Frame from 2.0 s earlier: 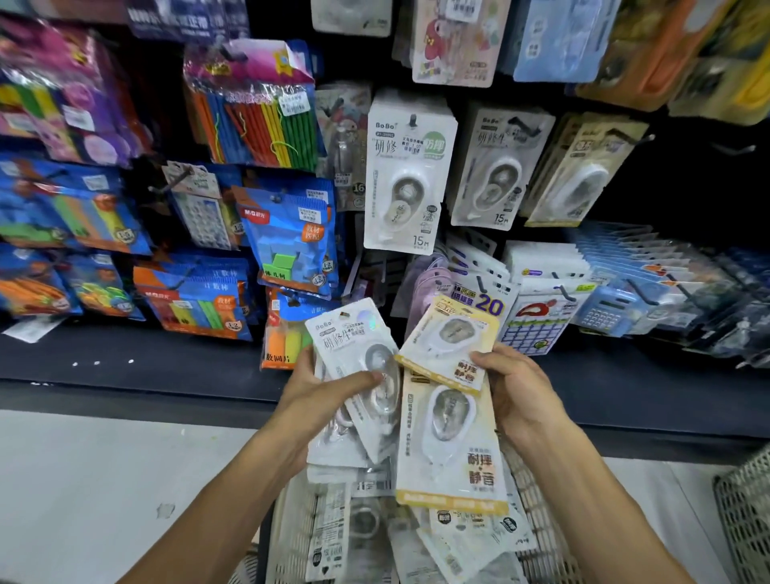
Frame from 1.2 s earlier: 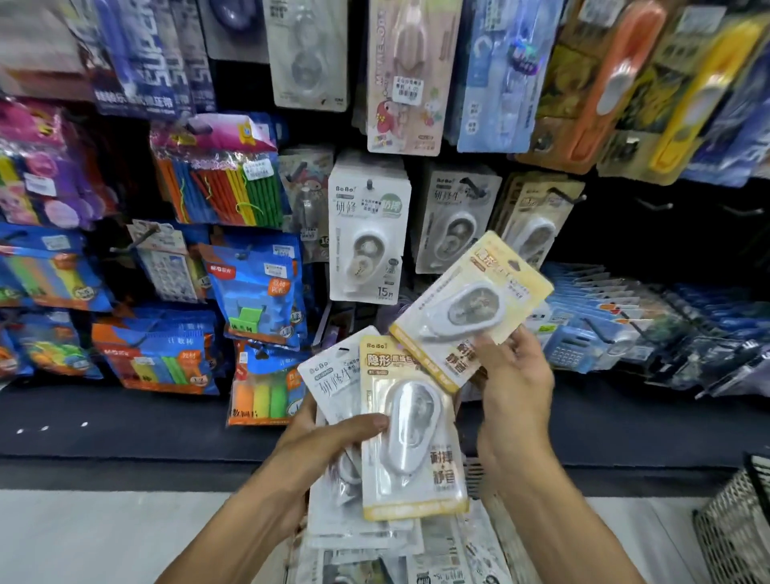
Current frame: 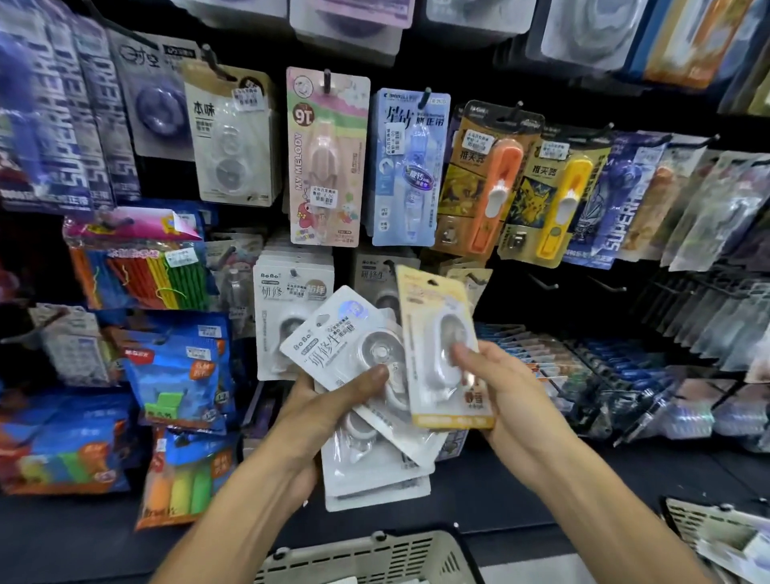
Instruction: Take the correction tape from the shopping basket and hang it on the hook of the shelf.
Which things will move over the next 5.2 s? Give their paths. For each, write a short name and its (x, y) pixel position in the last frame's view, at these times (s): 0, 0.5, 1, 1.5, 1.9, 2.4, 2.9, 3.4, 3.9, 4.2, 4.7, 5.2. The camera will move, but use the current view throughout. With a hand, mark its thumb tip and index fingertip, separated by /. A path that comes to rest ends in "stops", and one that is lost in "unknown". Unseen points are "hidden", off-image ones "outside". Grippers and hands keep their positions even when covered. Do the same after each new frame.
yellow correction tape pack: (443, 349) (491, 350) (507, 334) (466, 311) stops
white correction tape pack: (367, 371) (376, 376) (368, 373) (371, 377) (416, 346) (406, 331) (385, 299) hidden hidden hidden hidden hidden
white correction tape pack: (361, 448) (356, 451) (348, 449) (346, 448) (349, 402) (319, 385) (354, 369) (399, 324) hidden hidden hidden hidden
white correction tape pack: (379, 494) (373, 497) (365, 492) (360, 496) (352, 496) (327, 481) (333, 457) (311, 383) (389, 336) (414, 338) (401, 304) hidden
white correction tape pack: hidden hidden hidden hidden hidden hidden hidden hidden (300, 363) (292, 360) (343, 364) (396, 325)
left hand: (395, 386)/(367, 353) (387, 388)/(362, 355) (377, 383)/(353, 350) (384, 388)/(356, 350) (376, 399)/(346, 344) (345, 384)/(315, 333) (349, 396)/(323, 337) (310, 371)/(287, 327) (302, 359)/(284, 324) (295, 358)/(276, 322) (340, 365)/(334, 338) (303, 380)/(309, 324)
right hand: (445, 353)/(440, 348) (509, 332)/(503, 326) (529, 322)/(530, 334) (464, 349)/(472, 341) (449, 353)/(447, 367) (431, 361)/(437, 335) (392, 364)/(391, 373) (421, 364)/(446, 338) (414, 350)/(418, 347) (437, 349)/(446, 331) (353, 380)/(366, 343) (406, 333)/(415, 301)

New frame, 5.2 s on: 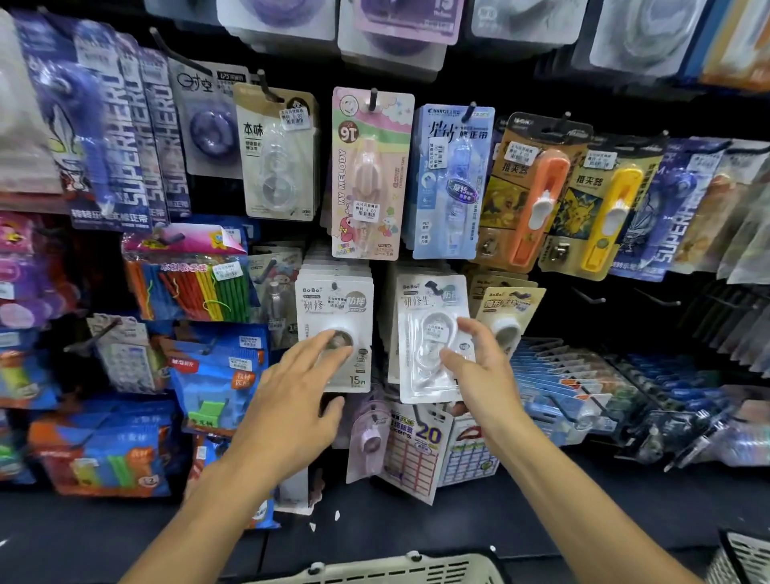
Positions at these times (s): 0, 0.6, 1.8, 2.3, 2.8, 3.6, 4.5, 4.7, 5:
white correction tape pack: (433, 338) (416, 308) stops
yellow correction tape pack: hidden hidden hidden hidden (436, 495) (387, 472) (378, 555) (354, 541) (340, 526)
yellow correction tape pack: hidden hidden hidden hidden hidden (427, 561) (343, 473) (310, 490) (305, 469)
white correction tape pack: hidden hidden hidden hidden (457, 569) outside hidden hidden hidden
left hand: (343, 394)/(348, 338) (335, 461)/(340, 431) outside outside (388, 504)/(387, 510) (395, 514)/(403, 493) (405, 532)/(386, 491) (374, 521)/(348, 492) (366, 511)/(333, 480)
right hand: (445, 347)/(455, 315) (419, 491)/(414, 474) outside outside (455, 537)/(453, 474) (486, 489)/(427, 430) (399, 512)/(382, 470) (447, 488)/(448, 493) (437, 521)/(463, 497)

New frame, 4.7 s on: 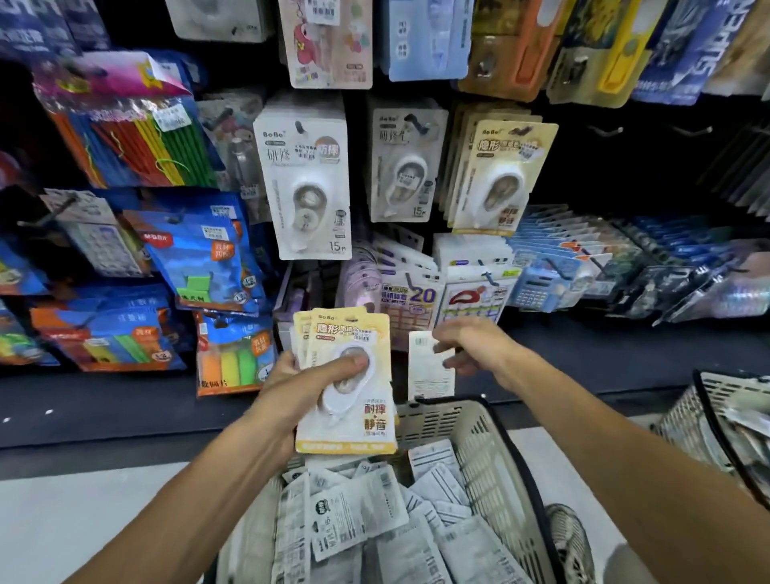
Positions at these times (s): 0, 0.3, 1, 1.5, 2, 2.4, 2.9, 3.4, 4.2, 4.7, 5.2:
yellow correction tape pack: (346, 383) (335, 374) (325, 328) (388, 281) (311, 235) (323, 243) (403, 218) (543, 187) hidden hidden hidden
yellow correction tape pack: (301, 343) (289, 339) hidden hidden hidden hidden (333, 240) (377, 245) (527, 197) (500, 180) (493, 166)
white correction tape pack: (431, 365) (431, 367) (404, 317) (465, 269) (427, 174) (422, 184) (429, 91) (429, 91) (429, 91) (429, 91) hidden
white correction tape pack: hidden hidden hidden hidden hidden hidden (378, 328) (390, 321) (380, 256) (381, 256) (413, 217)
left hand: (363, 364)/(341, 347) (357, 359)/(328, 340) (365, 304)/(337, 286) (430, 263)/(386, 231) (331, 215)/(276, 182) (342, 224)/(295, 191) (374, 232)/(357, 202) (396, 236)/(370, 197) (390, 235)/(373, 194) (390, 235)/(372, 195) (385, 213)/(379, 171)
right hand: (439, 343)/(440, 348) (433, 377)/(457, 359) (462, 304)/(435, 266) (474, 277)/(463, 252) (437, 174)/(456, 146) (432, 184)/(450, 161) (392, 235)/(409, 202) (558, 175)/(560, 173) (554, 203)/(548, 199) (528, 210)/(525, 187) (419, 214)/(429, 191)

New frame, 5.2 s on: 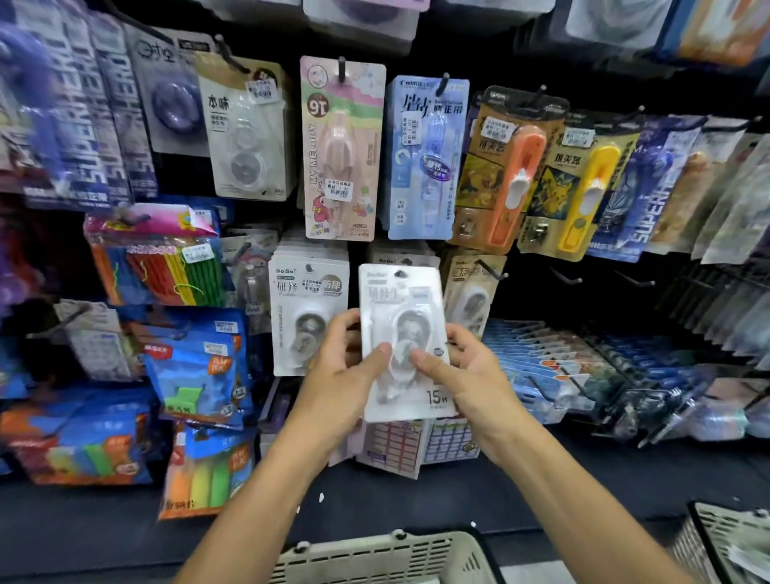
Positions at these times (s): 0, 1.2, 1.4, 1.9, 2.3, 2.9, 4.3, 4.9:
white correction tape pack: (404, 343) (432, 329) (432, 330) (397, 321) stops
left hand: (380, 348)/(376, 311) (336, 383)/(336, 311) (336, 382)/(337, 313) outside/(306, 529) outside outside outside outside
right hand: (410, 350)/(419, 326) (456, 338)/(463, 314) (456, 346)/(469, 321) (417, 542)/(408, 535) outside outside outside outside

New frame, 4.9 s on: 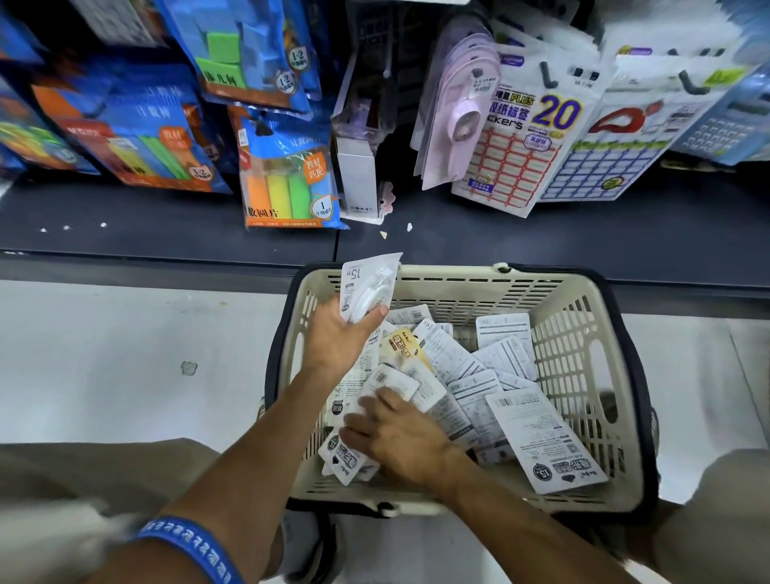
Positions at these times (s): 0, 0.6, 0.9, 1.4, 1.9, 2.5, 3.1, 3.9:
white correction tape pack: (367, 291) (379, 282) (424, 412) (437, 447) (437, 431) (438, 410) (549, 256) hidden
yellow correction tape pack: hidden (513, 338) (491, 375) (500, 413) (479, 414) (524, 347) outside outside
yellow correction tape pack: hidden (460, 310) (435, 363) (462, 370) (474, 341) (459, 325) outside hidden
yellow correction tape pack: hidden hidden (516, 467) (489, 474) (507, 461) (537, 440) hidden hidden
left hand: (384, 308)/(373, 306) (401, 286)/(387, 273) (428, 341)/(444, 347) (449, 429)/(459, 414) (456, 383)/(450, 378) (481, 371)/(468, 341) (716, 105)/(647, 42) outside
right hand: (382, 445)/(340, 430) (527, 296)/(493, 288) (506, 340)/(482, 341) (494, 378)/(476, 380) (477, 400)/(488, 366) (534, 328)/(540, 340) outside unknown

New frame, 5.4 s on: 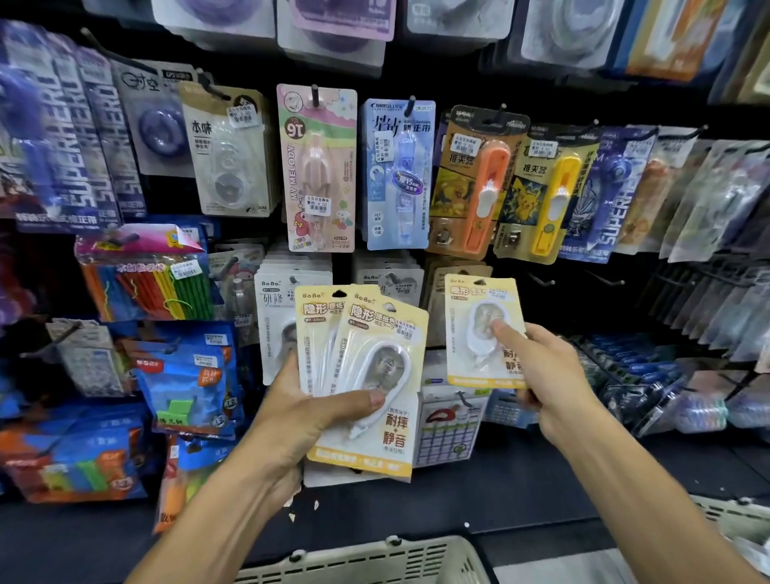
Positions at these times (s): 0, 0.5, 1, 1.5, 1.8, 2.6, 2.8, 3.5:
white correction tape pack: (337, 473) (365, 477) (372, 448) (358, 445) (368, 384) (359, 368) (352, 358) (401, 352)
yellow correction tape pack: (485, 331) (464, 302) hidden hidden hidden hidden hidden hidden
yellow correction tape pack: (373, 388) (391, 381) (493, 330) (476, 306) (476, 306) hidden hidden hidden
yellow correction tape pack: (320, 340) (329, 345) (357, 353) (373, 350) (439, 330) (456, 307) (448, 302) (444, 282)
left hand: (385, 419)/(356, 343) (404, 407)/(377, 346) (362, 370)/(355, 330) (387, 371)/(356, 329) (362, 364)/(363, 329) (350, 355)/(351, 321) (344, 346)/(344, 312) (344, 367)/(333, 314)
right hand: (498, 321)/(492, 327) (396, 370)/(406, 357) (510, 314)/(506, 320) (425, 341)/(432, 337) (447, 332)/(447, 343) (465, 307)/(472, 327) (455, 302)/(469, 327) (446, 336)/(443, 327)

